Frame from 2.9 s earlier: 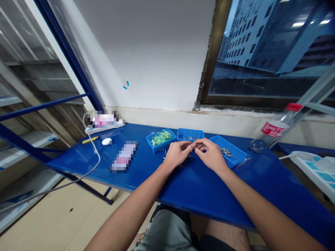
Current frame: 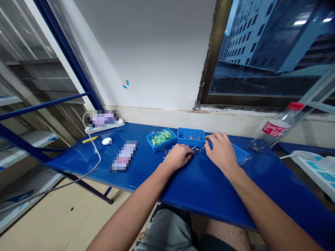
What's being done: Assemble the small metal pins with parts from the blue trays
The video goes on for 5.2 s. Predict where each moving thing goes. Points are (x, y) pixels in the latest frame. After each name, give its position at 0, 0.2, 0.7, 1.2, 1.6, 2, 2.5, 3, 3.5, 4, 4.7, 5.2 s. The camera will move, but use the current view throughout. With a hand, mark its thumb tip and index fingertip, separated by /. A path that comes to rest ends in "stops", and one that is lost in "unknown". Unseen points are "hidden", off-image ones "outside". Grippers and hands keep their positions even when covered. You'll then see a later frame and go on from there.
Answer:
left hand: (191, 155)/(198, 155) (190, 155)/(197, 153) (190, 150)/(193, 147) (192, 151)/(192, 147) (194, 149)/(197, 148) (190, 149)/(193, 146) (193, 147)/(194, 145) (190, 149)/(193, 147) (191, 148)/(192, 145) (187, 146)/(190, 145) (190, 150)/(194, 147) (191, 148)/(193, 145)
right hand: (208, 142)/(204, 139) (201, 145)/(196, 144) (193, 148)/(192, 142) (195, 151)/(190, 148) (197, 149)/(195, 148) (193, 148)/(194, 146) (196, 149)/(193, 145) (192, 147)/(194, 145) (197, 147)/(195, 144) (198, 151)/(195, 148) (197, 147)/(195, 146) (194, 147)/(194, 147)

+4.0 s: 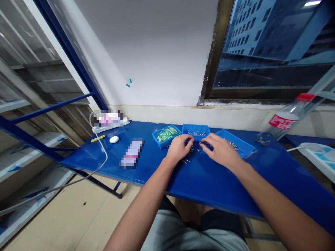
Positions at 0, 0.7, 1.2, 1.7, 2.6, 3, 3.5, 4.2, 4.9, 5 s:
pile of small metal pins: (189, 155) (189, 155) (189, 155) (189, 155) (189, 155) (189, 155) (189, 155) (189, 155) (186, 150) (187, 149)
left hand: (193, 141)/(195, 141) (196, 145)/(199, 142) (196, 143)/(198, 140) (198, 142)/(199, 142) (197, 142)/(198, 141) (197, 143)/(198, 142) (196, 142)/(194, 138) (192, 136)/(193, 135) (188, 133)/(189, 136) (188, 134)/(190, 138)
right hand: (203, 146)/(200, 143) (202, 142)/(200, 141) (200, 142)/(199, 142) (201, 143)/(198, 141) (200, 144)/(197, 141) (200, 143)/(197, 142) (199, 142)/(200, 139) (217, 136)/(215, 135) (180, 167)/(169, 163) (183, 162)/(174, 160)

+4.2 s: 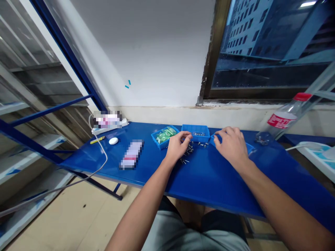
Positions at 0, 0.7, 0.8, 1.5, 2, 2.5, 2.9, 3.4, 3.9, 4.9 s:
pile of small metal pins: (187, 153) (184, 151) (186, 150) (191, 147) (194, 150) stops
left hand: (191, 136)/(192, 135) (187, 134)/(188, 137) (187, 135)/(189, 138) (191, 138)/(192, 141) (191, 138)/(192, 139) (193, 142)/(196, 137) (192, 141)/(195, 139) (196, 142)/(197, 136) (193, 143)/(193, 139) (195, 141)/(185, 136)
right hand: (216, 137)/(214, 135) (179, 168)/(169, 164) (182, 163)/(173, 161) (191, 152)/(188, 154) (196, 146)/(193, 146) (197, 141)/(199, 138) (198, 142)/(196, 142) (199, 143)/(197, 139) (198, 143)/(194, 143) (195, 144)/(194, 144)

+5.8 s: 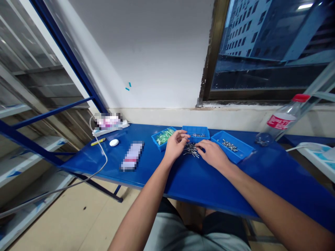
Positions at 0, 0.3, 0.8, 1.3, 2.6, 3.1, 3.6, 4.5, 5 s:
small metal pin: hidden hidden (194, 142) (195, 140) (193, 142) (196, 145) (196, 142) (199, 134) hidden
left hand: (187, 138)/(187, 133) (188, 139)/(189, 135) (195, 142)/(194, 139) (194, 141)/(195, 139) (193, 144)/(188, 138) (196, 147)/(190, 141) (196, 143)/(194, 137) (194, 151)/(198, 145) (188, 146)/(195, 142)
right hand: (198, 148)/(194, 148) (199, 146)/(196, 146) (198, 142)/(198, 140) (198, 142)/(197, 138) (196, 144)/(194, 145) (199, 144)/(199, 146) (196, 144)/(193, 145) (198, 138)/(196, 143) (197, 148)/(191, 147)

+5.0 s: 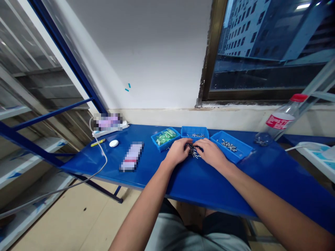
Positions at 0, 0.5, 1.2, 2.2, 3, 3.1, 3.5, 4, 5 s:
left hand: (188, 146)/(195, 142) (190, 146)/(195, 142) (192, 146)/(196, 144) (192, 149)/(195, 147) (194, 144)/(194, 146) (195, 143)/(195, 147) (193, 145)/(195, 144) (192, 145)/(190, 138) (198, 157)/(201, 154)
right hand: (197, 148)/(191, 148) (199, 146)/(195, 144) (197, 146)/(194, 143) (195, 146)/(195, 145) (197, 146)/(194, 144) (198, 145)/(195, 144) (196, 144)/(195, 144) (195, 145)/(197, 141) (212, 137)/(209, 133)

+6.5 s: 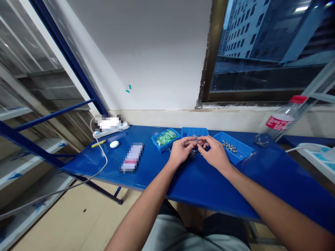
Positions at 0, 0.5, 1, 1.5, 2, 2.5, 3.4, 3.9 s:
small metal pin: (197, 141) (198, 143) (196, 143) (198, 143) (195, 144) (196, 143) (196, 142) (208, 135)
left hand: (197, 145)/(197, 139) (198, 145)/(201, 144) (194, 147)/(197, 144) (198, 145)/(198, 144) (194, 148)/(196, 144) (196, 145)/(196, 143) (194, 145)/(195, 142) (196, 154)/(199, 150)
right hand: (200, 145)/(198, 141) (200, 145)/(198, 143) (198, 145)/(197, 143) (199, 146)/(197, 144) (197, 146)/(197, 145) (199, 145)/(196, 143) (199, 146)/(196, 143) (209, 138)/(206, 135)

